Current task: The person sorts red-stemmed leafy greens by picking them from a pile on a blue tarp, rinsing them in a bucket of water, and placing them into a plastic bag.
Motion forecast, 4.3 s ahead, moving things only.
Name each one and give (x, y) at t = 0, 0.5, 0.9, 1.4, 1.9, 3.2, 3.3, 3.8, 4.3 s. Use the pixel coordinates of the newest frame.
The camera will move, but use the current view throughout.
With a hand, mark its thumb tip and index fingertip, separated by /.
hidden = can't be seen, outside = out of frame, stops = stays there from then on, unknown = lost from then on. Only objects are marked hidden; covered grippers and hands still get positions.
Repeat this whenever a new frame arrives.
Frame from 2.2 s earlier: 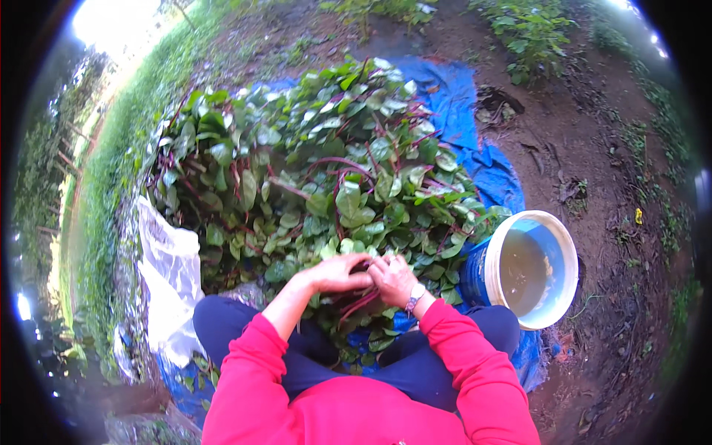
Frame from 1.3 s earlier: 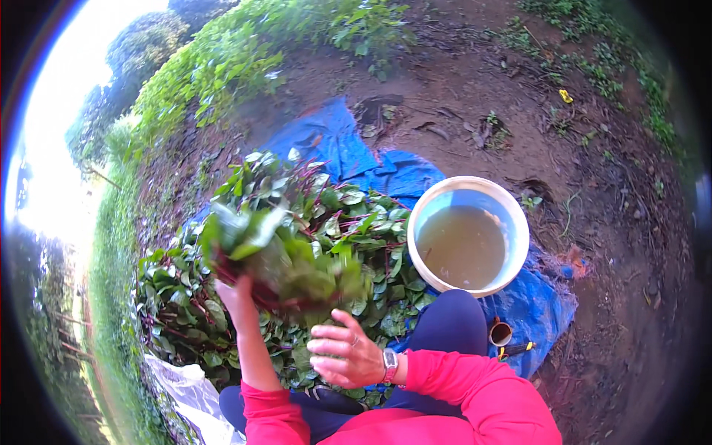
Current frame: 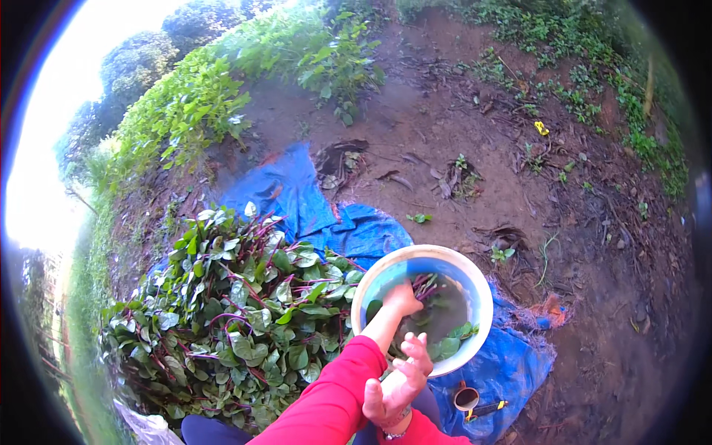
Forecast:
bunch of red-stemmed leafy greens: (429, 317) (316, 251) (176, 280) (165, 307) (147, 324) hidden hidden outside outside
left hand: (419, 305)/(408, 282) (312, 245)/(273, 194) (178, 276)/(150, 257) (161, 307)/(151, 308) (145, 319)/(132, 316) unknown
right hand: (366, 381)/(395, 363) (381, 345)/(405, 326) (327, 330)/(340, 310) (282, 323)/(278, 304) (270, 318)/(263, 300) outside outside outside outside

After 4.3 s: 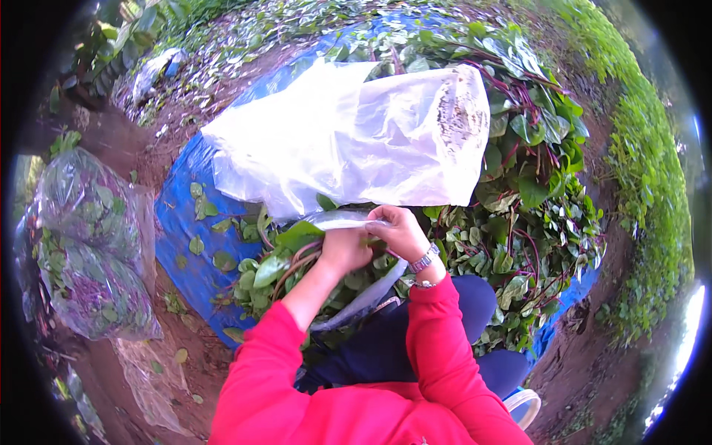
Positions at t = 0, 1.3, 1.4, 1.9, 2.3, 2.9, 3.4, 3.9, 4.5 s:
bunch of red-stemmed leafy greens: (303, 261) (285, 269) (280, 270) (307, 294) (305, 289) (300, 283) (305, 282) (305, 278) (296, 263)
clear plastic bag with rolled rim: (339, 269) (342, 263) (341, 268) (337, 272) (335, 270) (328, 266) (332, 264) (330, 259) (318, 255)
left hand: (367, 241)/(365, 233) (346, 238)/(340, 218) (345, 240)/(337, 219) (346, 250)/(339, 229) (272, 253)/(274, 239) (266, 264)/(256, 262) (270, 267)/(267, 270) (264, 275)/(261, 283) (259, 291)/(252, 281)
right hand: (367, 225)/(370, 223) (320, 236)/(322, 229) (292, 249)/(301, 230) (318, 281)/(315, 280) (308, 312)/(291, 285) (307, 307)/(289, 272) (314, 295)/(299, 265) (314, 288)/(299, 257) (301, 277)/(287, 248)

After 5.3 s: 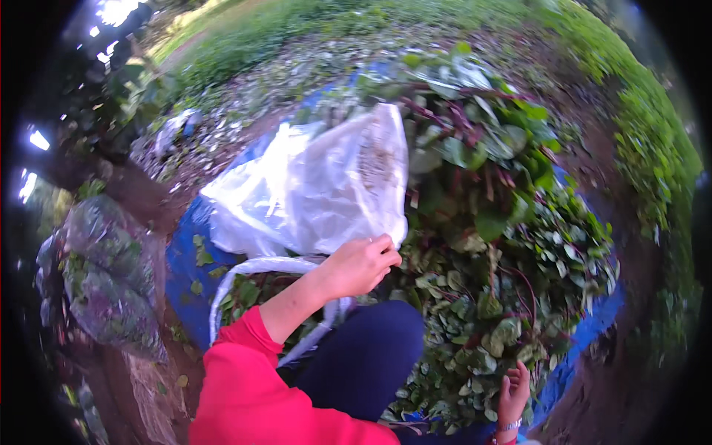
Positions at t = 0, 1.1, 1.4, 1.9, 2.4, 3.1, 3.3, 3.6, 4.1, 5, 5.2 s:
small bunch of red-stemmed leafy greens: hidden hidden (485, 320) (463, 341) (439, 328) (473, 315) (481, 330) (467, 350) (467, 380) (454, 391) (458, 393)
left hand: (383, 268)/(389, 263) (473, 338)/(482, 328) (476, 332)/(483, 325) (445, 369)/(450, 376) (448, 331)/(442, 321) (460, 318)/(459, 305) (472, 321)/(476, 310) (465, 309)/(468, 296) (468, 395)/(472, 391) (489, 336)/(490, 329) (450, 239)/(443, 231)
right hand: (506, 378)/(519, 360) (449, 425)/(466, 411) (457, 425)/(473, 415) (467, 417)/(479, 408) (460, 415)/(472, 406) (476, 412)/(485, 405) (484, 412)/(491, 407) (483, 410)/(489, 405) (471, 411)/(496, 400) (464, 410)/(469, 406) (466, 408)/(469, 405)

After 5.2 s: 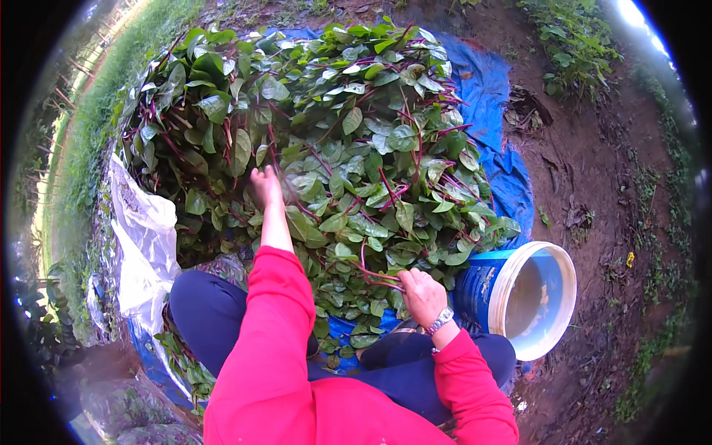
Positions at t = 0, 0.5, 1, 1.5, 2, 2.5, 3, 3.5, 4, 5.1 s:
small bunch of red-stemmed leafy greens: (378, 276) (386, 273) (373, 291) (368, 293) (367, 290) (367, 299) (385, 306) (382, 300) stops
left hand: (265, 165)/(260, 165) (393, 262)/(403, 256) (334, 220)/(338, 213) (304, 197)/(300, 185) (296, 207)/(292, 203) (306, 241)/(304, 234) (331, 222)/(330, 211) (321, 243)/(320, 234) (311, 238)/(304, 232) (397, 242)/(398, 235)
right hand: (405, 283)/(403, 278) (418, 275)/(417, 247) (405, 294)/(403, 291) (397, 297)/(395, 293) (400, 289)/(391, 277) (404, 293)/(400, 289) (424, 305)/(420, 301) (422, 297)/(413, 287) (424, 299)/(422, 293) (418, 295)/(412, 291)

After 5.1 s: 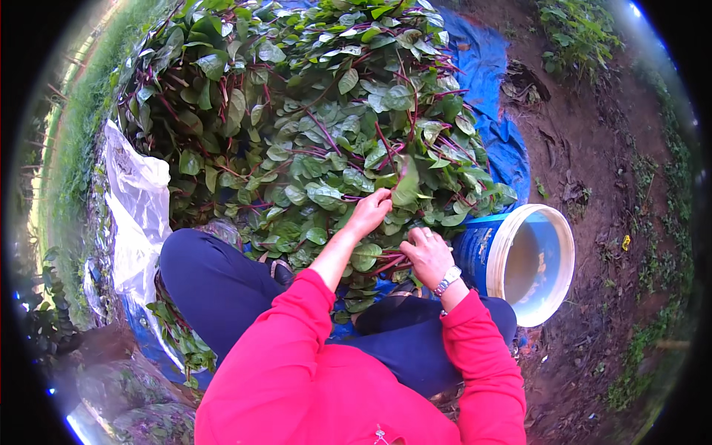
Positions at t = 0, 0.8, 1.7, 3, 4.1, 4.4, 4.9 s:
left hand: (392, 200)/(392, 194) (330, 199)/(329, 191) (331, 229)/(320, 222) (328, 207)/(322, 191) (379, 136)/(373, 136) (379, 144)/(380, 141) (390, 156)/(408, 155)
right hand: (413, 254)/(407, 249) (412, 252)/(410, 245) (416, 253)/(412, 245) (406, 258)/(400, 248) (398, 244)/(395, 236) (407, 238)/(409, 235) (401, 242)/(402, 239)

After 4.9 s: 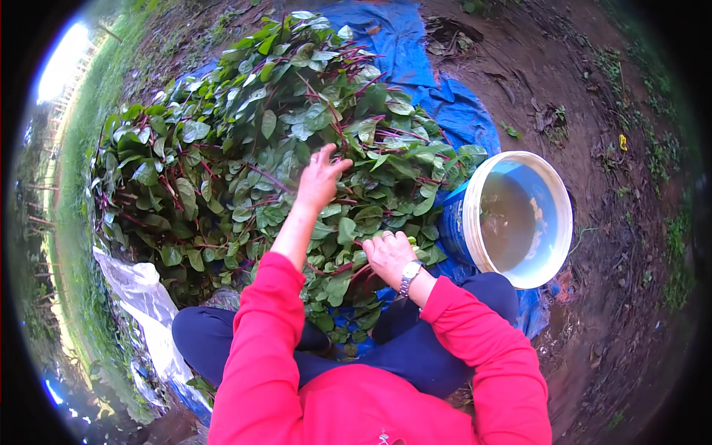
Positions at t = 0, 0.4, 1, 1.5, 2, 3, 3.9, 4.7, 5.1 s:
small bunch of red-stemmed leafy greens: (353, 270) (353, 272) (333, 282) (351, 279) (353, 276) (345, 284) (345, 294) (352, 287) (352, 283)
left hand: (332, 175)/(348, 165) (320, 158)/(322, 155) (305, 207)/(308, 200) (358, 226)/(357, 223) (321, 211)/(318, 206) (308, 221)/(313, 212) (309, 239)/(313, 233) (302, 262)/(300, 254) (304, 222)/(301, 219)
right hand: (373, 252)/(374, 248) (368, 253)/(368, 250) (358, 263)/(352, 258) (376, 255)/(370, 250) (381, 259)/(376, 255) (371, 266)/(358, 259) (369, 274)/(364, 268) (384, 272)/(378, 266) (376, 264)/(371, 259)

